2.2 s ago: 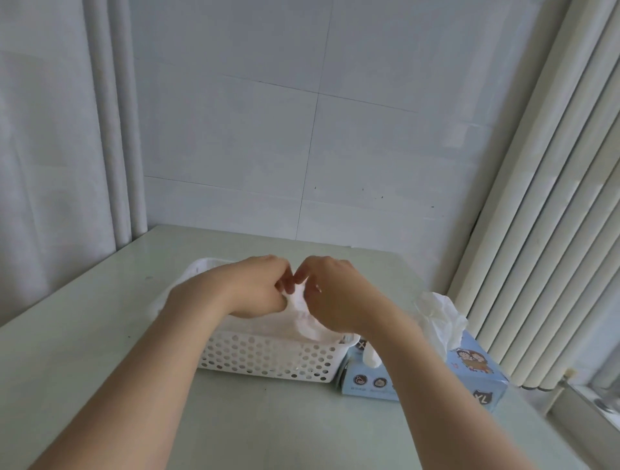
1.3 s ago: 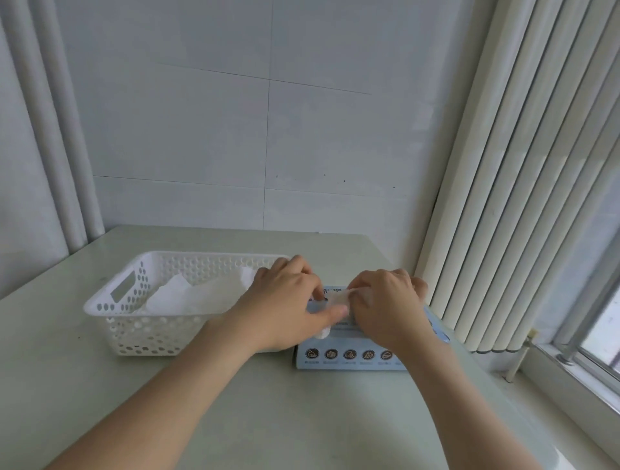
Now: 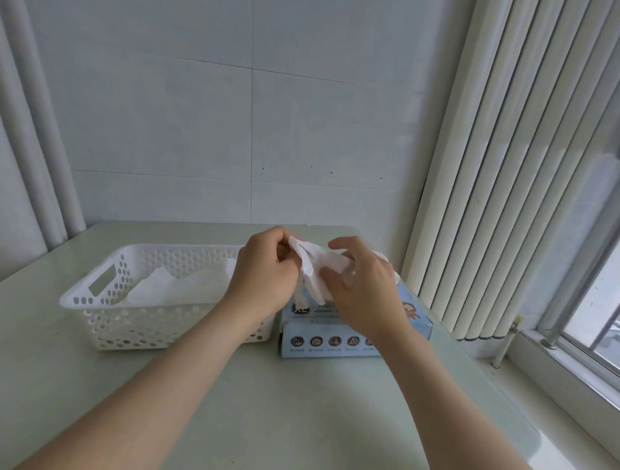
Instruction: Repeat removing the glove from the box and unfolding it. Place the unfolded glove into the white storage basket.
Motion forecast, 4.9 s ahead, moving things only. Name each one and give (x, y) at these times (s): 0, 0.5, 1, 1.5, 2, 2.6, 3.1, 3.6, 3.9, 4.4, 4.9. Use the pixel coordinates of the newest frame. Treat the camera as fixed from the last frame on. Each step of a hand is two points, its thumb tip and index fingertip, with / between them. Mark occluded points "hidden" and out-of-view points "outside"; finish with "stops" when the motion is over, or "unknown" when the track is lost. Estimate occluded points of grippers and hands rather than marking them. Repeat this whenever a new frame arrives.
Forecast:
white disposable glove: (316, 268) (274, 251) (263, 265) (248, 239) (242, 234) (231, 216) (233, 230) (233, 213) (243, 219) (200, 280) (196, 287)
left hand: (290, 253)/(305, 254) (253, 214)/(263, 221) (283, 221)/(281, 236) (244, 224)/(213, 211) (261, 236)/(259, 216) (203, 175)/(214, 175) (192, 193)/(174, 207) (180, 161)/(158, 186) (195, 175)/(179, 205) (142, 242)/(139, 250) (157, 254)/(180, 252)
right hand: (326, 269)/(332, 246) (327, 276)/(337, 250) (294, 260)/(286, 247) (276, 196)/(283, 188) (269, 201)/(252, 185) (254, 196)/(264, 211) (267, 211)/(261, 202) (294, 212)/(282, 196) (305, 200)/(302, 183) (238, 244)/(237, 224) (208, 283)/(213, 261)

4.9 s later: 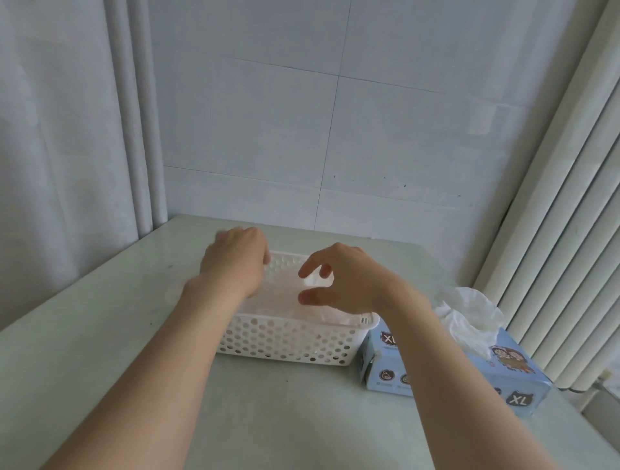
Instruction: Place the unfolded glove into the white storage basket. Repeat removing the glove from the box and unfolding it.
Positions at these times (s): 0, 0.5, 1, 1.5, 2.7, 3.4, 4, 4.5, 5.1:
white disposable glove: (283, 298) (305, 300) (370, 320) (370, 320) (370, 320) (370, 320) (370, 320) hidden hidden
white disposable glove: (468, 320) (468, 320) (468, 320) (458, 310) (481, 282) (446, 295) (409, 285) (381, 255) (333, 262)
left hand: (247, 259)/(266, 259) (301, 319)/(292, 292) (334, 261)/(350, 261) (436, 352)/(445, 326) (451, 257)/(475, 281) (420, 249)/(436, 265) (408, 225)/(399, 241) (347, 180)/(328, 212) (298, 202)/(285, 223)
right hand: (297, 297)/(299, 272) (324, 315)/(312, 302) (381, 263)/(362, 262) (467, 308)/(464, 280) (492, 261)/(484, 253) (460, 265)/(452, 274) (426, 276)/(441, 283) (425, 226)/(408, 236) (367, 214)/(380, 226)

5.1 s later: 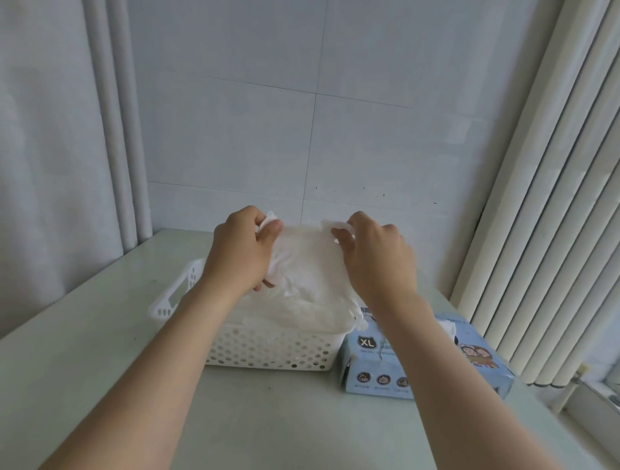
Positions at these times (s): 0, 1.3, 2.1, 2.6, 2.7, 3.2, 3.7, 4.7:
white disposable glove: (308, 271) (248, 305) (332, 330) stops
white disposable glove: (446, 330) (446, 330) (446, 330) (415, 328) (410, 322) (394, 318) (402, 323) (392, 302)
left hand: (275, 216)/(264, 236) (254, 310)/(238, 300) (331, 270)/(349, 263) (371, 336)/(403, 316) (372, 343)/(396, 324) (384, 307)/(381, 313) (416, 320)/(400, 297) (378, 279)/(390, 290)
right hand: (341, 225)/(354, 236) (266, 315)/(259, 285) (380, 283)/(355, 282) (410, 330)/(403, 320) (408, 320)/(397, 318) (409, 294)/(407, 303) (418, 277)/(409, 293) (398, 304)/(399, 302)

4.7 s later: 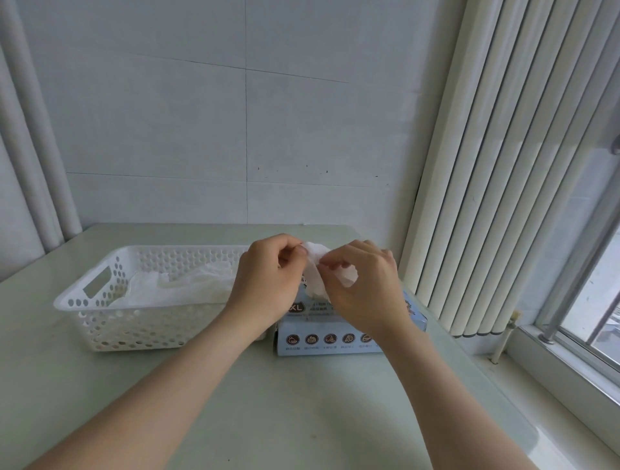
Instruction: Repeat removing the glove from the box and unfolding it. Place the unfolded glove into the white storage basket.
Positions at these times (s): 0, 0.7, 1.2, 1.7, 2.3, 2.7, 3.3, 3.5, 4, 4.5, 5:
white disposable glove: (323, 268) (302, 263) (296, 258) (299, 260) (246, 253) (225, 251) (219, 258) (223, 255) (237, 227) (204, 267) (195, 284)
left hand: (299, 246)/(310, 255) (260, 233)/(273, 242) (255, 223)/(269, 225) (258, 238)/(280, 233) (236, 180)/(243, 183) (203, 163)/(221, 206) (213, 204)/(210, 211) (208, 191)/(204, 197) (213, 179)/(208, 189) (162, 226)/(151, 235) (144, 254)/(122, 250)
right hand: (319, 267)/(320, 265) (348, 293)/(350, 261) (316, 283)/(336, 276) (341, 223)/(333, 251) (258, 205)/(258, 224) (231, 200)/(222, 199) (222, 206)/(218, 194) (219, 219)/(228, 224) (253, 205)/(257, 222) (225, 242)/(246, 257) (224, 248)/(217, 237)

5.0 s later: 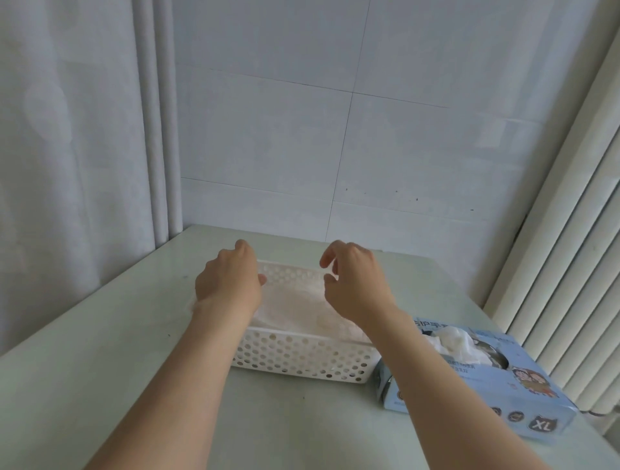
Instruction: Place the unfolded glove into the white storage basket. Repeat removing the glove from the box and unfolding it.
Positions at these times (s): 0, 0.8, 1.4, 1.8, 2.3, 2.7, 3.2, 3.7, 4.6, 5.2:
white disposable glove: (457, 346) (457, 345) (457, 344) (467, 341) (485, 335) (463, 328) (457, 326) (438, 303) (481, 319) (447, 312)
left hand: (255, 269)/(239, 263) (320, 289)/(321, 293) (441, 347)/(424, 345) (433, 350)/(417, 361) (440, 350)/(436, 323) (460, 323)/(453, 328) (438, 303)/(416, 330) (403, 263)/(403, 286) (436, 297)/(438, 282) (450, 259)/(440, 273)
right hand: (329, 274)/(324, 262) (348, 299)/(335, 303) (443, 349)/(450, 334) (479, 309)/(475, 313) (511, 285)/(498, 294) (462, 318)/(473, 279) (487, 305)/(475, 301) (472, 351)/(474, 306) (525, 276)/(519, 289) (456, 309)/(452, 294)

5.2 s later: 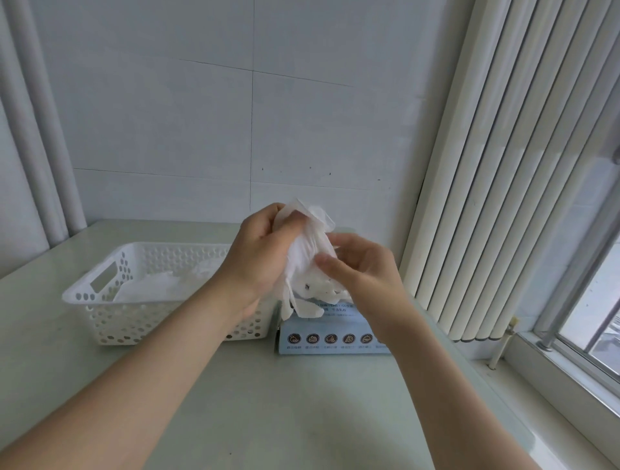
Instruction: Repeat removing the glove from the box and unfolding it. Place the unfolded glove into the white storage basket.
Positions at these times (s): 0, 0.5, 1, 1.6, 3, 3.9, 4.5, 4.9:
white disposable glove: (306, 258) (308, 260) (260, 245) (242, 261) (223, 284) (212, 278) stops
white disposable glove: hidden hidden hidden hidden (313, 281) (313, 281) (331, 288) (360, 279)
left hand: (306, 212)/(307, 227) (293, 218)/(284, 218) (228, 200)/(227, 224) (198, 194)/(196, 204) (220, 286)/(209, 294) (260, 254)/(266, 253) (301, 298)/(290, 308) (299, 297)/(289, 304)
right hand: (320, 256)/(320, 244) (341, 224)/(327, 228) (305, 211)/(294, 225) (265, 226)/(269, 234) (228, 259)/(233, 264) (295, 223)/(288, 232) (327, 283)/(328, 289) (368, 229)/(362, 243)

